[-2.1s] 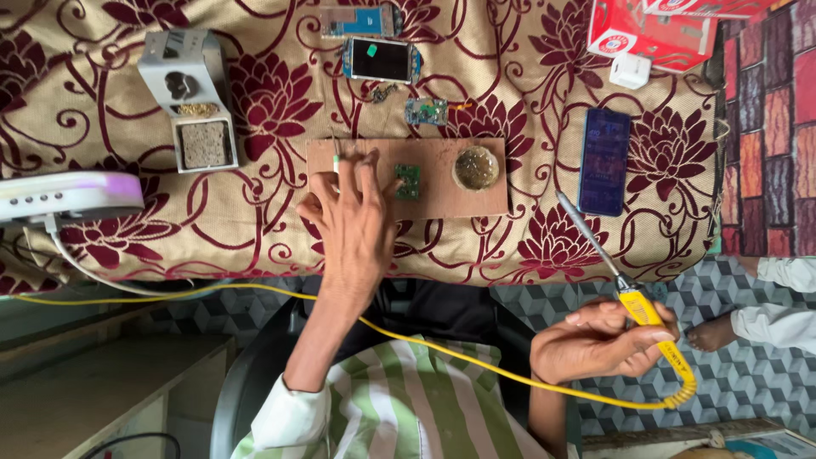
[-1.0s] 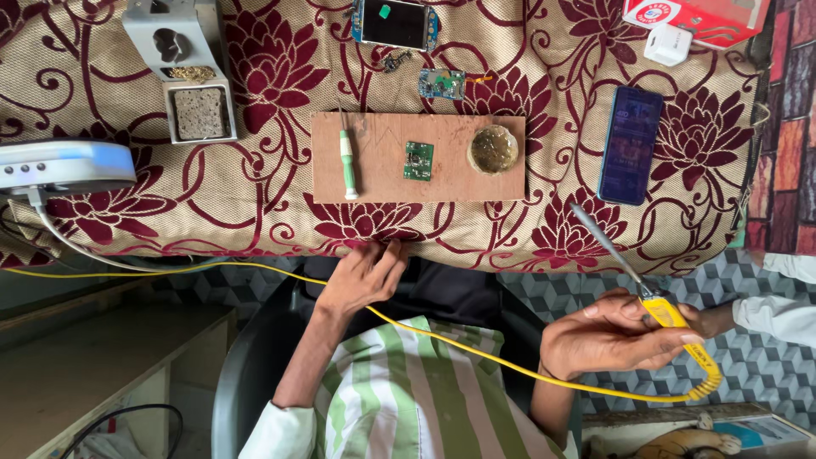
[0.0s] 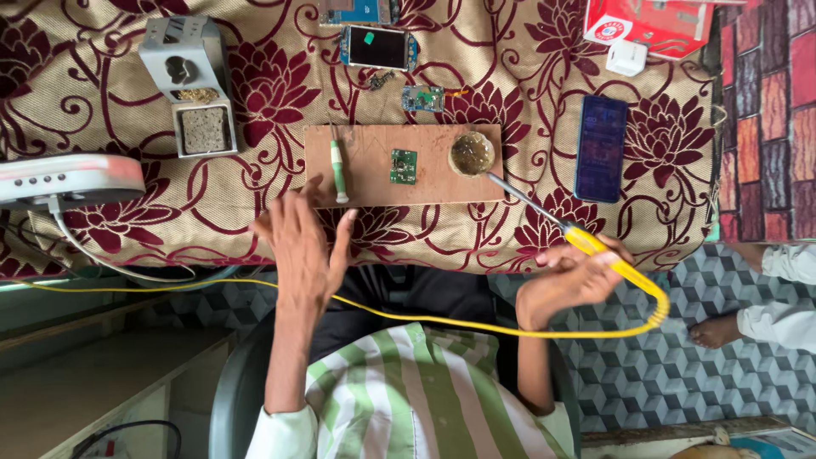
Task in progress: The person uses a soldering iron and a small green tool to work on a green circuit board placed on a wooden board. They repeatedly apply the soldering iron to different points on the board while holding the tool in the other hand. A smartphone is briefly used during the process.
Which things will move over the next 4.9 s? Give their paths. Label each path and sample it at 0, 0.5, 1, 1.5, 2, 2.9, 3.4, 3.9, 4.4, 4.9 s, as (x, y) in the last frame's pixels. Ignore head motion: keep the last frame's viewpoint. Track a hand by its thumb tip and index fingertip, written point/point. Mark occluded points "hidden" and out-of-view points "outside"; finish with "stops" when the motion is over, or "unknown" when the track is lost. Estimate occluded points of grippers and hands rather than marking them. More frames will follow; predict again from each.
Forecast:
yellow soldering iron: (578, 237) (534, 194) (537, 204) (476, 246) (435, 239) (483, 248) (502, 215) (503, 209) stops
small green and white screwdriver: (337, 162) (339, 166) (347, 167) (377, 146) (377, 146) (377, 146) (377, 146) (379, 149) (369, 155) (364, 122)
left hand: (353, 213)/(316, 181) (354, 225)/(357, 208) (345, 217)/(353, 197) (435, 291)/(452, 276) (445, 291)/(470, 286) (485, 275)/(514, 274) (388, 209)/(383, 172) (363, 214)/(369, 197) (361, 188)/(354, 188) (345, 128)/(339, 105)
right hand: (615, 258)/(603, 238) (552, 203)/(549, 191) (567, 219)/(560, 202) (487, 254)/(498, 248) (491, 281)/(558, 235) (476, 281)/(486, 262) (525, 226)/(513, 209) (530, 217)/(516, 204) (527, 208)/(513, 198) (532, 209)/(515, 199)

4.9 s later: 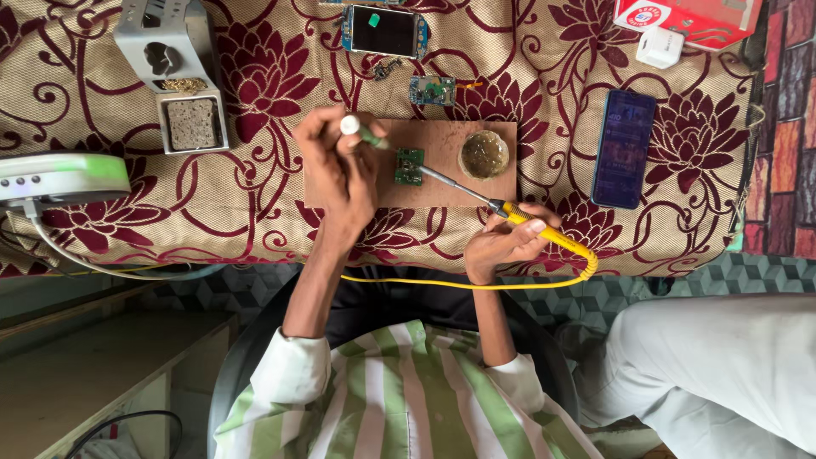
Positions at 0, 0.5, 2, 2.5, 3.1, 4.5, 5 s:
yellow soldering iron: (513, 213) (505, 212) (479, 193) (457, 175) (462, 179) (466, 192) (469, 202)
small green and white screwdriver: (371, 138) (386, 139) (372, 159) (366, 159) (345, 167) (360, 176) (361, 166)
left hand: (349, 132)/(343, 106) (362, 128)/(382, 92) (375, 136)/(389, 98) (363, 132)/(381, 99) (349, 130)/(359, 109) (351, 142)/(361, 124) (351, 129)/(357, 117)
right hand: (545, 222)/(527, 209) (531, 217)/(519, 207) (496, 186)/(490, 181) (447, 166)/(458, 164) (428, 178)/(444, 169) (447, 175)/(458, 192) (454, 182)/(461, 202)

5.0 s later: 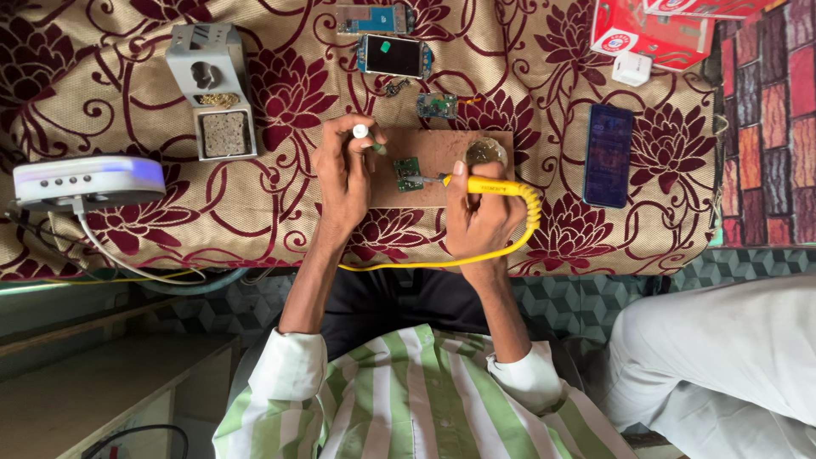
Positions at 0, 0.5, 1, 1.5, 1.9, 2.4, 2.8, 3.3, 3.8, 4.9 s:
yellow soldering iron: (472, 185) (477, 188) (475, 189) (474, 187) (493, 201) (512, 218) (525, 218) (542, 227) (548, 229) (551, 235)
small green and white screwdriver: (377, 147) (390, 144) (385, 139) (388, 137) (389, 137) (350, 163) (380, 184) (408, 161) (382, 150) (400, 137)
small square green circuit board: (408, 175) (408, 175) (408, 175) (408, 175) (395, 175) (396, 171) (411, 171) (418, 174) (424, 168) (428, 170)
left hand: (363, 128)/(369, 117) (374, 129)/(386, 112) (375, 122)/(393, 99) (378, 127)/(395, 100) (375, 124)/(387, 98) (334, 164)/(337, 152) (365, 191)/(359, 180) (399, 154)/(402, 140) (367, 143)/(365, 128) (390, 121)/(408, 100)
right hand: (458, 167)/(464, 185) (462, 171)/(467, 184) (460, 174)/(464, 185) (459, 171)/(464, 179) (518, 197)/(501, 198) (552, 217)/(524, 214) (566, 219)/(537, 215) (585, 229)/(554, 223) (590, 230)/(558, 224) (598, 242)/(565, 234)

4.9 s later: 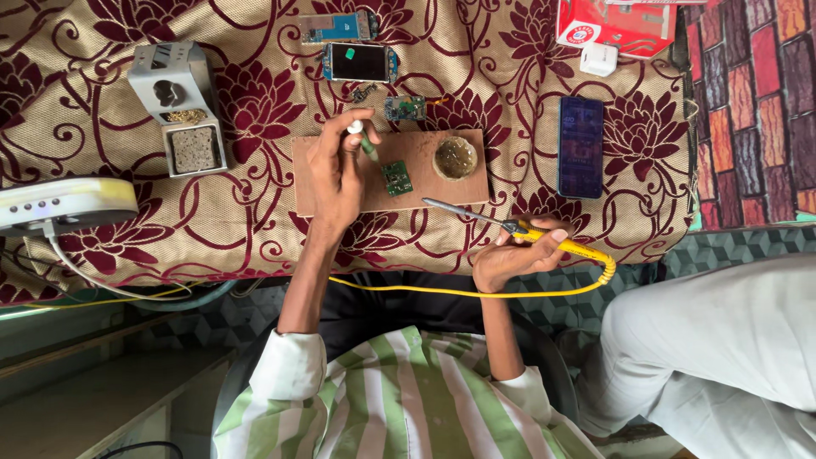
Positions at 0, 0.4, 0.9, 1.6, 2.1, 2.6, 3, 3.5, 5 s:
yellow soldering iron: (525, 232) (515, 227) (486, 195) (482, 194) (462, 192) (447, 179) (440, 189) (446, 194) (515, 189)
left hand: (357, 132)/(371, 110) (368, 136)/(383, 111) (370, 144)/(381, 105) (374, 144)/(379, 109) (369, 155)/(382, 113) stops
right hand: (571, 235)/(540, 230) (552, 225)/(527, 220) (518, 190)/(501, 188) (510, 188)/(494, 190) (475, 178)/(472, 181) (434, 177)/(444, 167) (431, 193)/(440, 190) (431, 196)/(437, 182) (528, 193)/(529, 187)

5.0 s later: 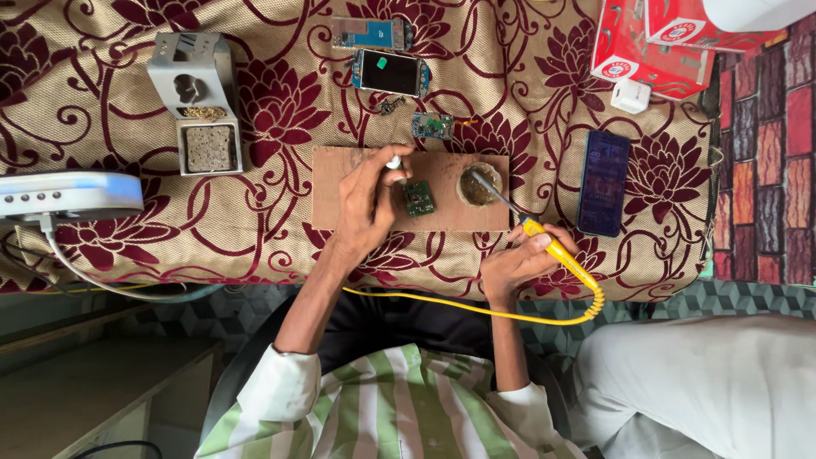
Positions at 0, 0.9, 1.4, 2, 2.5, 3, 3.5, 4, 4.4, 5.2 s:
yellow soldering iron: (533, 229) (527, 239) (506, 245) (498, 241) (500, 241) (491, 246) (481, 241) (489, 232) (483, 240) (511, 236)
small green and white screwdriver: (399, 175) (400, 177) (402, 176) (402, 179) (400, 183) (405, 187) (404, 195) (406, 195) (407, 186) (405, 185)
left hand: (390, 174)/(404, 148) (396, 174)/(410, 148) (397, 170)/(409, 146) (393, 176)/(409, 153) (392, 185)/(411, 155) (402, 185)/(413, 158) (405, 191)/(412, 158) (398, 196)/(408, 163) (403, 186)/(413, 156) (408, 181)/(409, 155)
right hand: (547, 236)/(547, 229) (556, 246)/(538, 237) (531, 250)/(519, 239) (523, 243)/(514, 235) (522, 241)/(517, 234) (509, 244)/(502, 242) (487, 231)/(488, 227) (496, 225)/(493, 222) (491, 232)/(487, 230) (540, 237)/(528, 229)

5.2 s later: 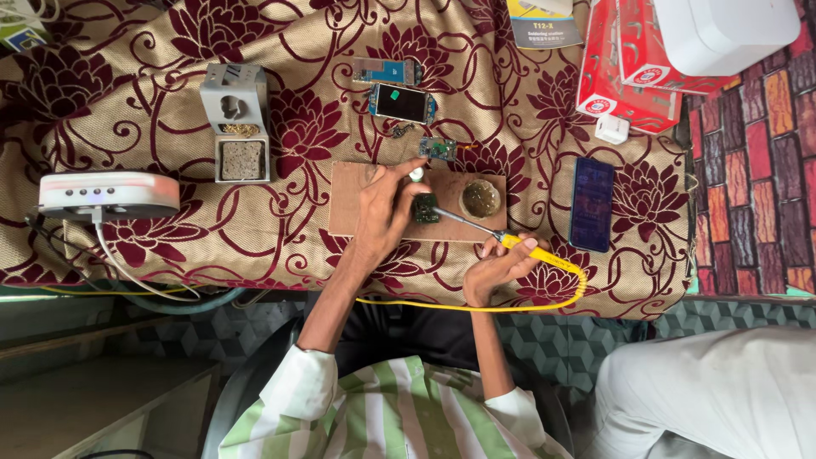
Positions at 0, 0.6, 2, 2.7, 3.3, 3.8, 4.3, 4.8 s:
yellow soldering iron: (511, 242) (506, 240) (478, 187) (477, 213) (530, 246) stops
small green and white screwdriver: (417, 186) (417, 182) (414, 179) (414, 179) (399, 181) (412, 178) (420, 186) (393, 185)
left hand: (420, 183)/(422, 159) (421, 182)/(421, 157) (418, 179)/(418, 152) (419, 182)/(417, 154) (408, 180)/(397, 159) (415, 179)/(415, 161) (418, 190)/(420, 167) (395, 187)/(384, 173)
right hand: (537, 242)/(526, 236) (530, 237)/(520, 233) (475, 186)/(480, 180) (481, 215)/(483, 207) (555, 245)/(533, 248) (553, 250)/(532, 249) stops

